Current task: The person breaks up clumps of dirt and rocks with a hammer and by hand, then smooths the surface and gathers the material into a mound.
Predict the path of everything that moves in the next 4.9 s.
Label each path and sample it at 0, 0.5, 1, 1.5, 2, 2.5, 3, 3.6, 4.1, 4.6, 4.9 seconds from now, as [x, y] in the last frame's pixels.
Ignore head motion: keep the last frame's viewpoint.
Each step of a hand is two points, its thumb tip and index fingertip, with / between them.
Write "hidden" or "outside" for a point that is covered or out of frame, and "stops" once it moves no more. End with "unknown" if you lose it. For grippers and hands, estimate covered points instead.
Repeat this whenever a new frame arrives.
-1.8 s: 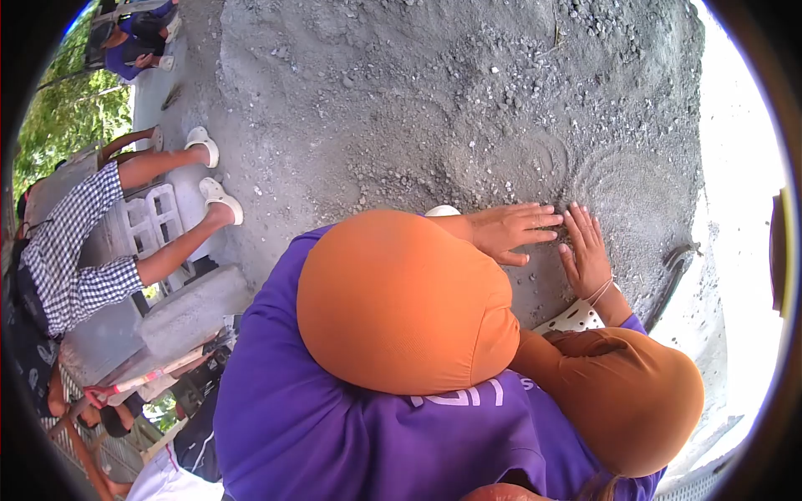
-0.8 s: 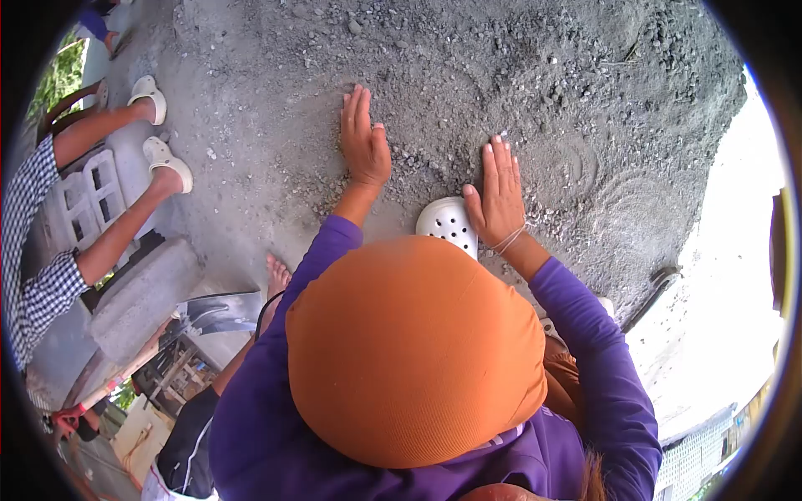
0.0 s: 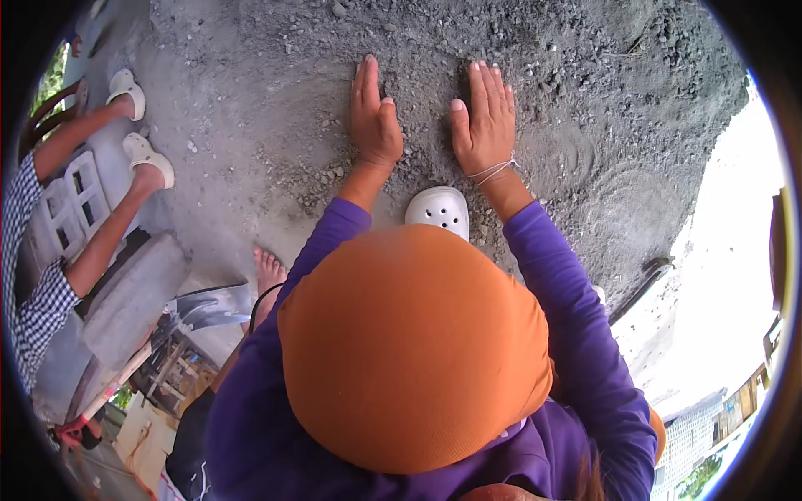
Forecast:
left hand: [384, 98]/[369, 60] [384, 104]/[413, 74] [382, 8]/outside [420, 149]/[424, 98] [413, 192]/[396, 142] [371, 108]/[373, 55] [341, 124]/[352, 90] [378, 130]/[392, 91] [385, 139]/[399, 103] [370, 107]/[361, 74] [423, 86]/[415, 45]
right hand: [455, 103]/[475, 66] [464, 97]/[447, 80] unknown

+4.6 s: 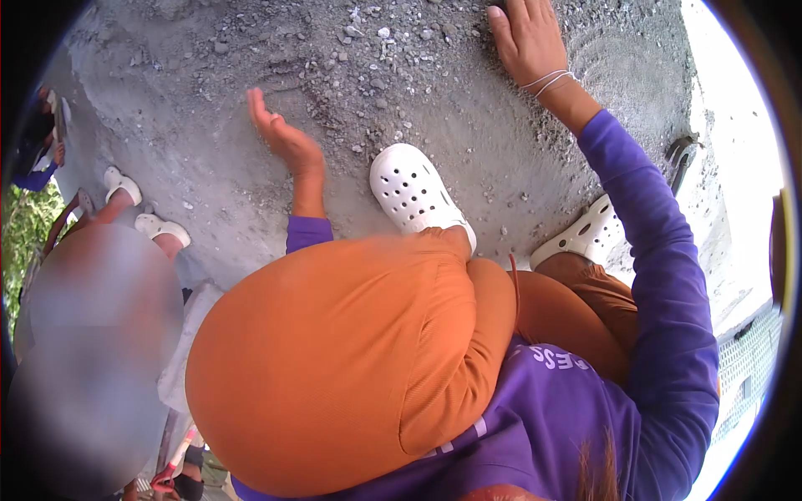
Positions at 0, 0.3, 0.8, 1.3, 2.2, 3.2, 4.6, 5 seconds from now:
left hand: [275, 113]/[261, 88] [300, 70]/[280, 41] [341, 56]/[323, 27] [316, 32]/[356, 8] [339, 38]/[310, 9] [354, 86]/[379, 49] outside outside
right hand: [484, 11]/outside [394, 37]/outside [362, 50]/[369, 13] [386, 16]/[360, 19] [401, 21]/outside [390, 94]/[383, 69] [537, 31]/[559, 14] [421, 138]/[400, 113]

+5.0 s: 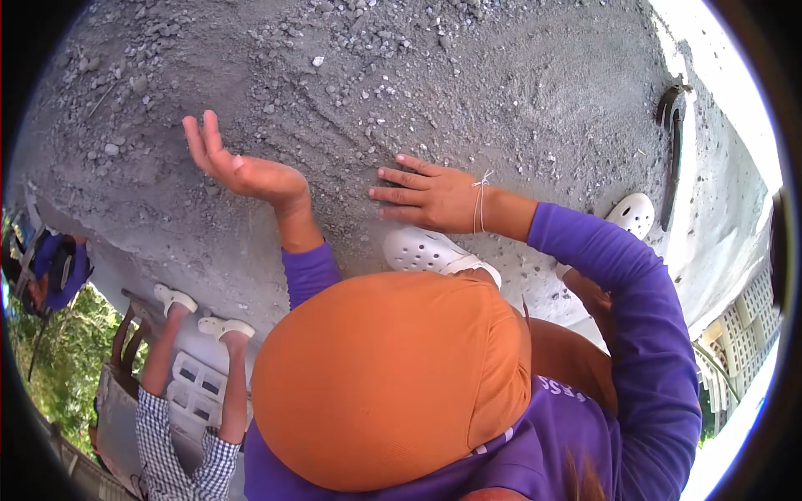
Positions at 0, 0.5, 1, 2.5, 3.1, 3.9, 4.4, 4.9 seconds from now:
left hand: [232, 163]/[210, 110] [217, 223]/[195, 185] [235, 228]/[219, 197] [294, 223]/[267, 192] [307, 324]/[278, 298] [309, 318]/[291, 313] [321, 250]/[283, 230] [284, 266]/[269, 267]
right hand: [411, 218]/[384, 205] [331, 237]/[309, 233] [408, 202]/[386, 191] [394, 213]/[374, 181] [463, 219]/[414, 223] [387, 129]/[354, 119] [445, 98]/[414, 78] [433, 132]/[405, 102]

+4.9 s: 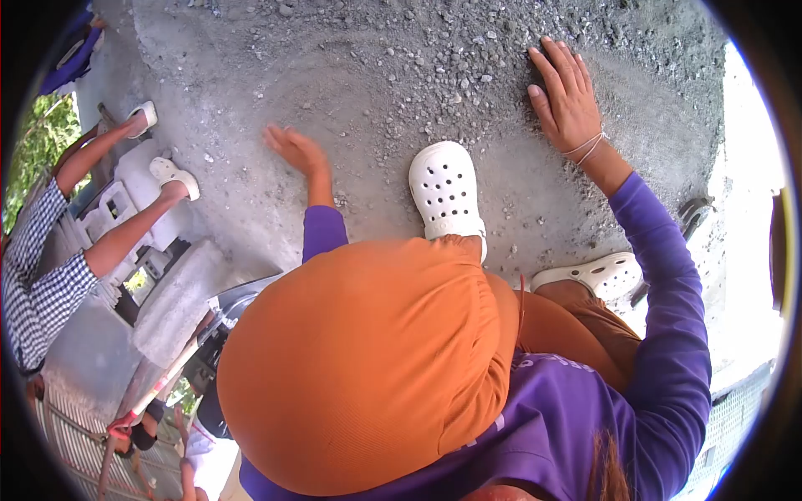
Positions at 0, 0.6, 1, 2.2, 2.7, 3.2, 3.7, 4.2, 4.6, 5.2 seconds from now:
black claw hammer: [689, 225] [689, 225] [689, 225] [689, 225] [689, 225] [701, 198] [658, 49] [614, 30] [613, 35] [616, 69]
left hand: [288, 129]/[269, 124] [362, 57]/[336, 29] [499, 49]/[500, 4] [546, 57]/[544, 11] outside [539, 43]/[547, 4] [529, 34]/outside stops
right hand: [535, 86]/[533, 49] [561, 78]/[565, 44] [512, 126]/[517, 89] [571, 65]/[584, 40] [708, 217]/[712, 226] [689, 205]/[680, 217] [633, 113]/[612, 115] [606, 84]/[593, 100] [597, 94]/[590, 96] [592, 118]/[581, 124]

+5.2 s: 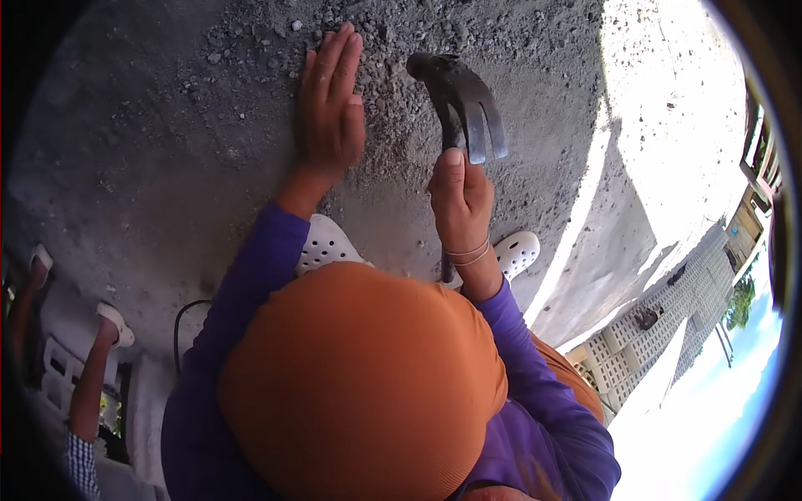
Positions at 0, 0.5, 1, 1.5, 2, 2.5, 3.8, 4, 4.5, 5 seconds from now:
black claw hammer: [452, 138] [473, 132] [484, 161] [530, 123] [488, 148] [544, 172] [544, 172] [448, 135] [450, 117] [471, 125]
left hand: [353, 96]/[359, 38] [351, 95]/[359, 38] [348, 96]/[361, 38] [354, 92]/[366, 36] [433, 76]/[454, 27] [361, 76]/[406, 31] [387, 74]/[386, 14] [387, 81]/[386, 16] [390, 76]/[389, 12] [395, 75]/[394, 14]
right hand: [441, 157]/[431, 160] [472, 151]/[451, 174] [470, 174]/[440, 186] [526, 109]/[489, 131] [489, 148]/[460, 175] [535, 177]/[486, 180] [541, 178]/[477, 183] [454, 140]/[441, 165] [452, 112]/[444, 139] [468, 119]/[451, 150]

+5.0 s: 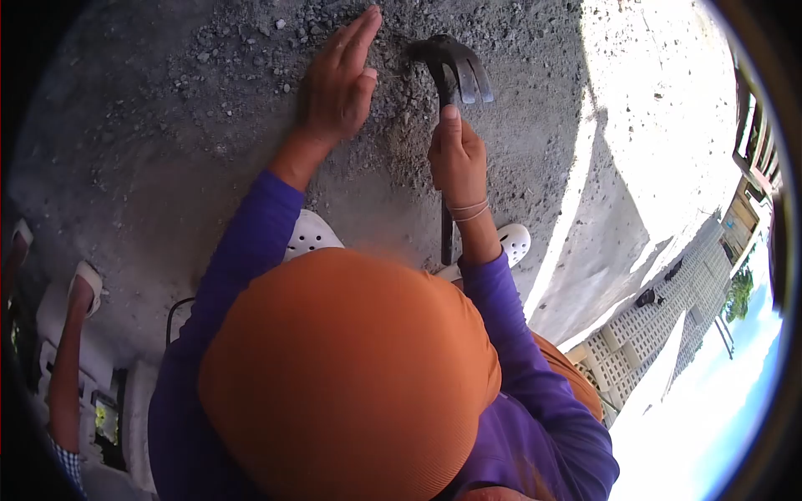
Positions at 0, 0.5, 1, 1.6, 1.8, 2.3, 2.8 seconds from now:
black claw hammer: [449, 110] [501, 121] [458, 128] [443, 115] [496, 106] [542, 123] [543, 124]
left hand: [370, 62]/[370, 9] [428, 73]/[414, 25] [363, 65]/[365, 20] [357, 68]/[373, 22] [363, 65]/[369, 20] [343, 85]/[356, 36] [400, 67]/[397, 17]
right hand: [447, 107]/[433, 140] [516, 120]/[476, 152] [460, 134]/[445, 156] [437, 122]/[430, 150] [477, 118]/[445, 146] [540, 120]/[525, 140] [433, 50]/[447, 25]

